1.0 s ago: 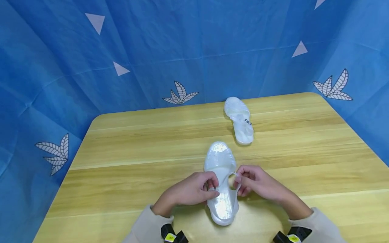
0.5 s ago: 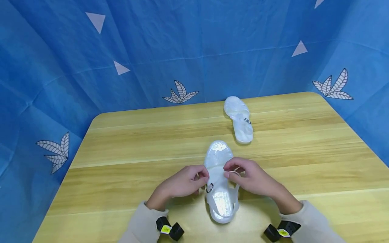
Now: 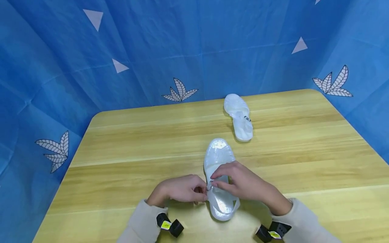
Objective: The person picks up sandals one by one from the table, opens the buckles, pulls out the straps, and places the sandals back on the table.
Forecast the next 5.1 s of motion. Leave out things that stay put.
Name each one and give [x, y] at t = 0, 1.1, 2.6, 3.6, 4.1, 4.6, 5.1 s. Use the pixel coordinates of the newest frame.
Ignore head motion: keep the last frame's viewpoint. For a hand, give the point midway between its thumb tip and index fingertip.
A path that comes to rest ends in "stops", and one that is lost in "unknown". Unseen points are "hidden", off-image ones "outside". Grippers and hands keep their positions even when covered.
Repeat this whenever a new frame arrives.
left hand: [207, 199] [205, 194] [208, 188] [211, 185] [211, 185] [215, 187] [213, 189]

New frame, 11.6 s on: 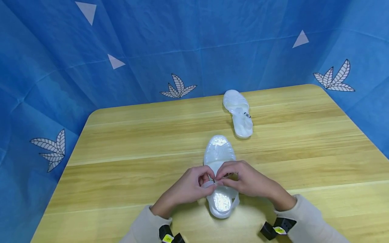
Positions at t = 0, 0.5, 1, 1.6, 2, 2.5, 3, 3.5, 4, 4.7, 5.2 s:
right hand: [219, 182] [219, 181] [218, 182] [220, 182] [220, 182] [221, 182] [224, 178] [225, 177] [227, 177] [219, 184] [220, 184]

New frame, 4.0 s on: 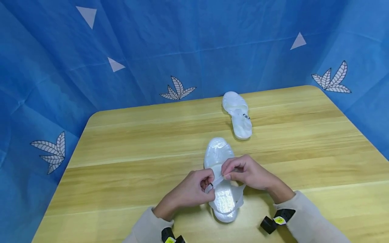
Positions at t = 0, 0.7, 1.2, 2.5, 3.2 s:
right hand: [227, 178] [218, 186] [220, 185] [224, 176] [241, 184]

